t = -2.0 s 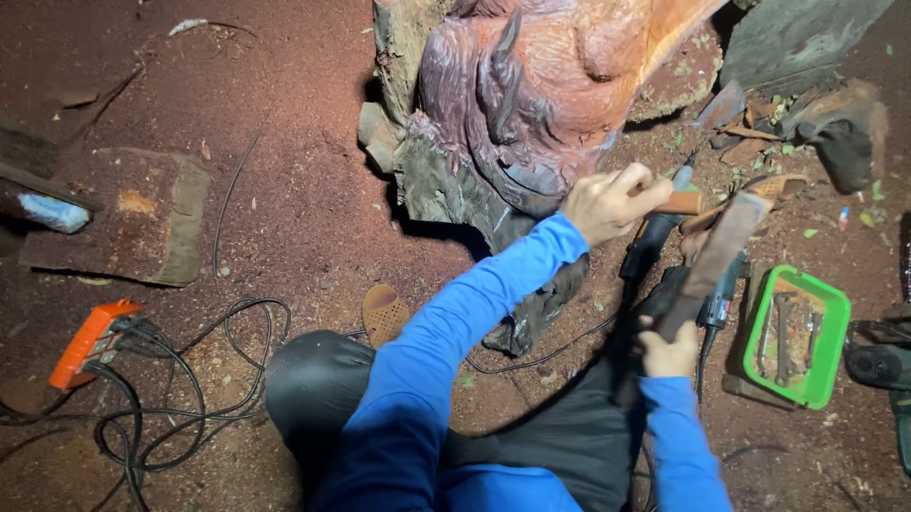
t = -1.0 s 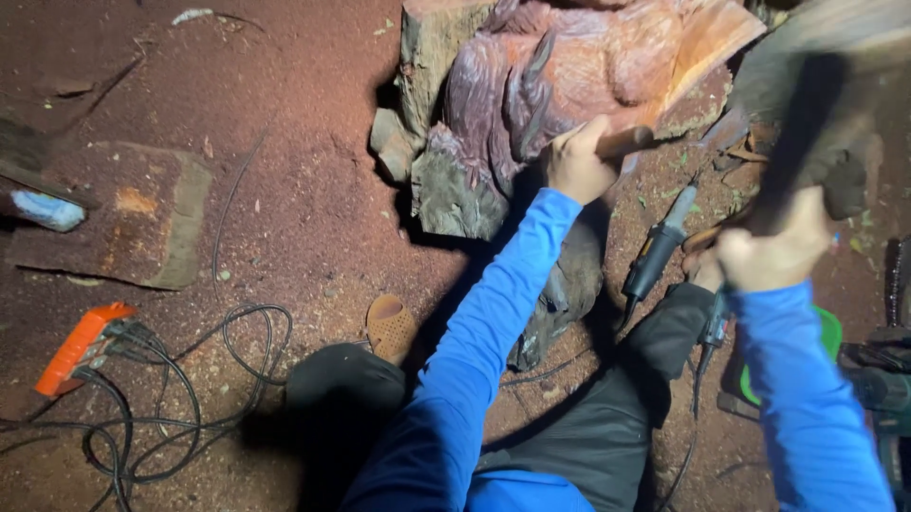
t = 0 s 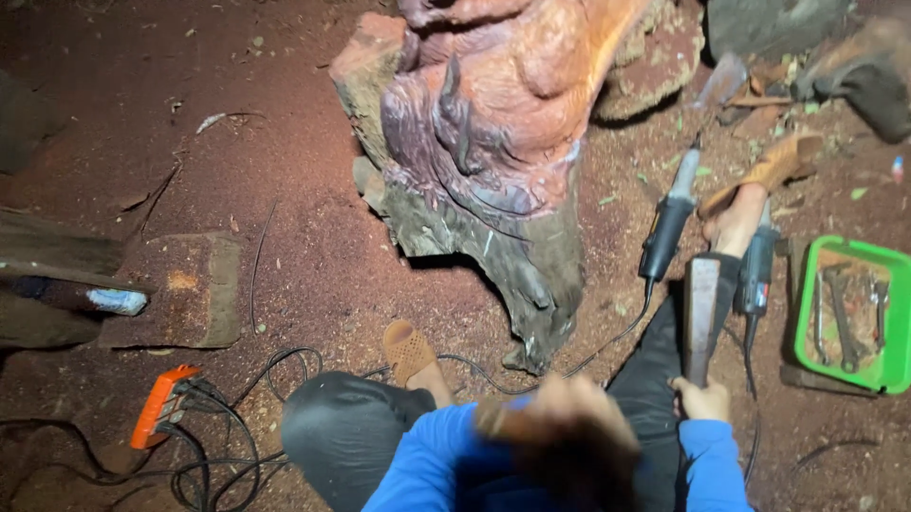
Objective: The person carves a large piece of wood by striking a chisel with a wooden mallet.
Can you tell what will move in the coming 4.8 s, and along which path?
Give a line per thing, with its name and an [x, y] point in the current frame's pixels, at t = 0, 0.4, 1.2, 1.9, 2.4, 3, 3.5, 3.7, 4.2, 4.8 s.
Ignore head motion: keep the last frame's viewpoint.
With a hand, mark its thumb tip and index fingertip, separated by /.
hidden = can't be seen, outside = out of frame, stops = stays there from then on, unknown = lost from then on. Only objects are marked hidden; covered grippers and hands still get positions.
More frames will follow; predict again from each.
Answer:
wooden-handled chisel: [548, 431] [595, 447] [571, 217] [515, 186] [511, 183] [555, 168] [717, 92] [689, 84] [682, 76] [671, 77]
wooden mallet: [699, 330] [707, 333] [745, 341] [418, 372] [422, 348] [535, 264] outside outside [889, 120] [797, 111]
left hand: [598, 427]/[606, 441] [654, 474]/[666, 446] [606, 230]/[590, 212] [533, 181]/[544, 169] [544, 173]/[544, 158] [576, 177]/[587, 159] [721, 101]/[742, 69] [702, 93]/[719, 57] [704, 75]/[710, 48] [694, 64]/[692, 56]
right hand: [673, 384]/[677, 387] [677, 383]/[684, 382] [690, 393]/[689, 393] [514, 387]/[502, 358] [509, 350]/[501, 326] [538, 341]/[569, 298] [859, 259]/[875, 251] [889, 229]/[909, 227] [836, 129]/[867, 120] [774, 164]/[787, 152]

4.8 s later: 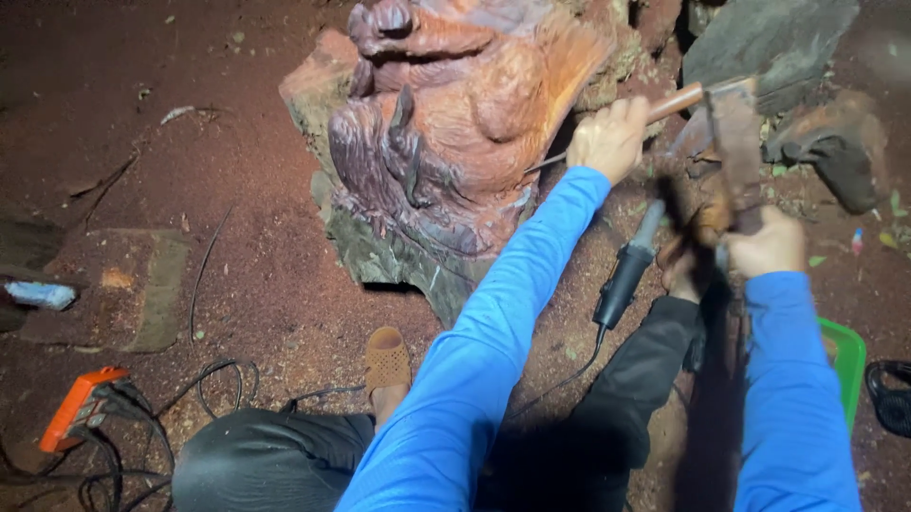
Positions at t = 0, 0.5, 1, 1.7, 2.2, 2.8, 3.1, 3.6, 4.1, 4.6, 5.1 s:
wooden-handled chisel: [616, 131] [612, 132] [638, 162] [625, 151] [612, 160] [606, 171] [601, 174] [589, 185] [597, 209] [605, 182] [602, 173]
wooden mallet: [742, 178] [790, 200] [827, 242] [771, 213] [772, 175] [748, 204] [744, 263] [707, 215] [720, 270] [760, 334] [738, 275]
left hand: [639, 121]/[637, 113] [634, 124]/[632, 116] [682, 160]/[670, 150] [656, 136]/[654, 130] [645, 146]/[645, 149] [640, 167]/[638, 158] [634, 161]/[633, 162] [624, 172]/[622, 169] [646, 198]/[635, 197] [638, 175]/[643, 174] [635, 158]/[637, 161]
right hand: [716, 228]/[730, 217] [738, 198]/[753, 203] [769, 238]/[789, 242] [731, 218]/[735, 213] [736, 226]/[757, 216] [708, 233]/[724, 241] [729, 244]/[738, 255] [677, 263]/[694, 243] [676, 297]/[685, 295] [716, 320]/[741, 320] [708, 254]/[737, 257]

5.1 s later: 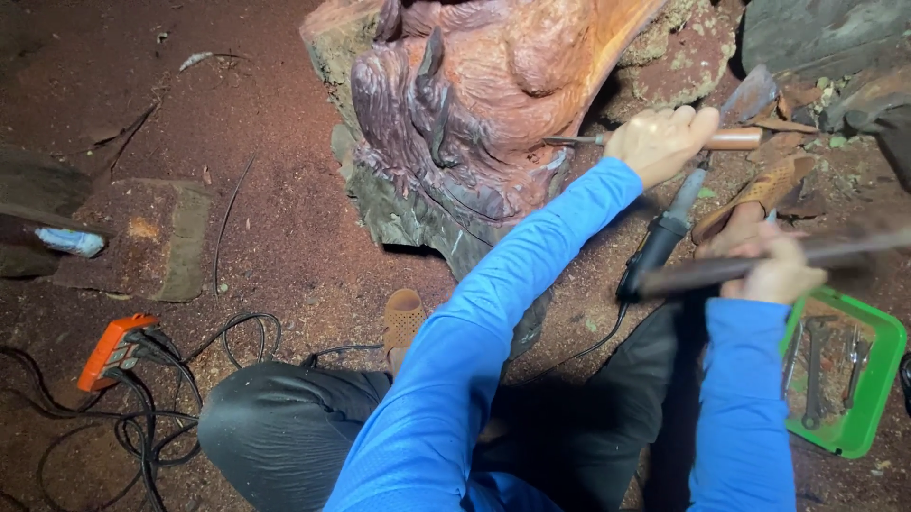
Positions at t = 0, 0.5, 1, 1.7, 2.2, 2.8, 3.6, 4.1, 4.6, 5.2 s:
wooden-handled chisel: [653, 139] [647, 159] [648, 151] [635, 165] [628, 167] [611, 169] [614, 158] [619, 211] [624, 173] [606, 159]
wooden mallet: [790, 256] [836, 281] [816, 272] [826, 283] [822, 313] [707, 230] [848, 316] [736, 322] [771, 297] [828, 277]
left hand: [692, 124]/[694, 127] [695, 156]/[694, 155] [689, 136]/[690, 141] [678, 151]/[677, 158] [663, 171]/[666, 162] [648, 189]/[652, 164] [650, 175]/[649, 149] [660, 231]/[657, 210] [659, 196]/[661, 170] [646, 178]/[643, 153]
right hand: [759, 232]/[791, 237] [823, 254]/[870, 251] [776, 228]/[794, 255] [772, 265]/[800, 265] [785, 288]/[811, 299] [707, 289]/[734, 273] [828, 319]/[828, 280] [670, 354]/[689, 349] [692, 304]/[708, 296] [711, 277]/[732, 278]

